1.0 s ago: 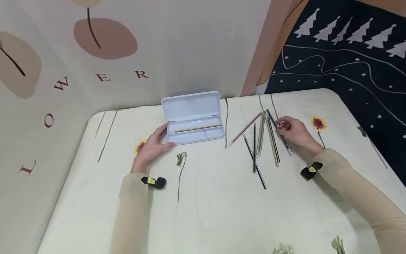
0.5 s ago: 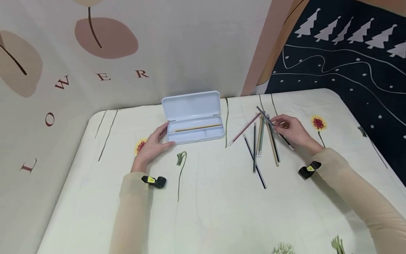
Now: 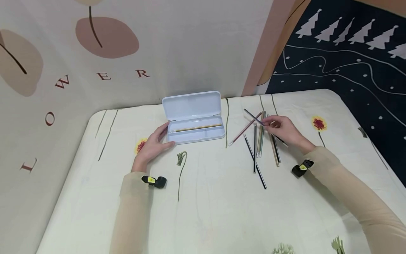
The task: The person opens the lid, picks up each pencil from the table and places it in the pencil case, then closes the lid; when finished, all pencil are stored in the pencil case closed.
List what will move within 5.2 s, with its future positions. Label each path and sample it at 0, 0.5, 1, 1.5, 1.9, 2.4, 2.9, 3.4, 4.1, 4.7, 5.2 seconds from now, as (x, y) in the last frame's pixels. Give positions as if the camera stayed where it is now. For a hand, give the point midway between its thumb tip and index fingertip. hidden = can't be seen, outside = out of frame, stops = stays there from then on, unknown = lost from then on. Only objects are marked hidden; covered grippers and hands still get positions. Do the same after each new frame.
dark blue striped pencil: (266, 128) (252, 125) (234, 125) (220, 123) (203, 122) (196, 123) (194, 124) (194, 128) stops
right hand: (259, 125) (247, 125) (229, 124) (215, 122) (201, 121) (192, 121) (190, 123) (190, 123) (206, 119) (225, 120) (241, 120)

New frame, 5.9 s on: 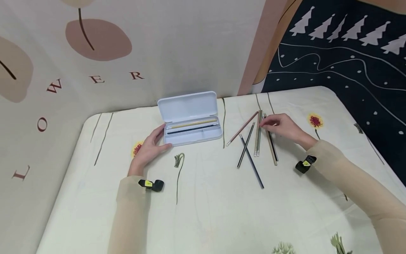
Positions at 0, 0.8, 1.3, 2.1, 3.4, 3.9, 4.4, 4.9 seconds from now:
black striped pencil: (271, 138) (271, 138) (270, 137) (273, 127) (246, 122) (224, 122) (208, 122) (196, 124)
right hand: (257, 125) (265, 127) (262, 126) (267, 121) (237, 118) (214, 120) (199, 121) (189, 124)

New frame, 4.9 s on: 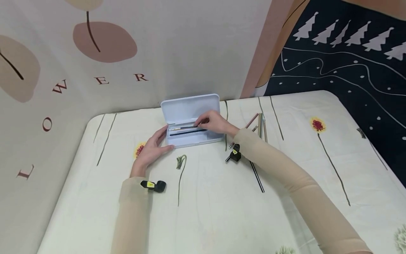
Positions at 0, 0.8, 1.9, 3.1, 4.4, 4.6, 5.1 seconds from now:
yellow striped pencil: (266, 138) (266, 138) (266, 138) (266, 138) (268, 145) (271, 144) (273, 131)
right hand: (191, 126) (190, 124) (195, 124) (247, 121) (260, 128) (260, 127) (262, 123)

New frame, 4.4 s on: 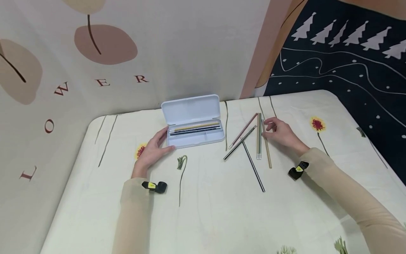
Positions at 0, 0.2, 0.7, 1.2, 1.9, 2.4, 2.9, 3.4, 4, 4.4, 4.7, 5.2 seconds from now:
yellow striped pencil: (266, 143) (270, 143) (271, 130) (267, 128) (254, 128) (236, 126) (219, 128) (205, 127) (193, 128) (194, 130) (197, 131) (197, 131)
right hand: (259, 128) (260, 127) (261, 123) (256, 124) (242, 124) (224, 123) (208, 126) (192, 126) (177, 128) (179, 131) (183, 127) (193, 121)

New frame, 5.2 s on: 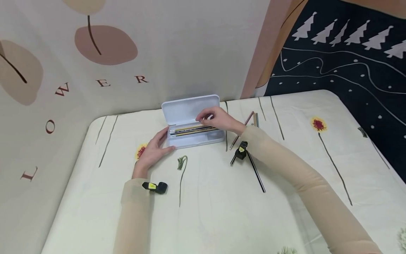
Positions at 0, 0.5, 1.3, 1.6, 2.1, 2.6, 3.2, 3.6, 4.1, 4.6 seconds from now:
dark green striped pencil: (242, 145) (242, 145) (242, 145) (241, 145) (245, 145) (245, 146) (238, 137) (233, 133) (224, 133) (212, 133)
right hand: (194, 121) (208, 122) (230, 131) (235, 135) (239, 138) (239, 140) (235, 134) (230, 131) (222, 131) (210, 130)

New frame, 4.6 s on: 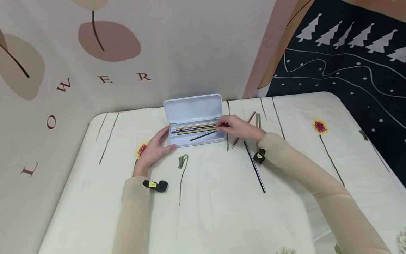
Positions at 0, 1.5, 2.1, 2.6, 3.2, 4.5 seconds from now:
dark green striped pencil: (214, 132) (195, 129) stops
teal striped pencil: (260, 125) (260, 125) (260, 125) (260, 125) (260, 125) (263, 137)
right hand: (212, 129) (190, 128) (197, 126) (211, 123) (233, 122) (256, 131)

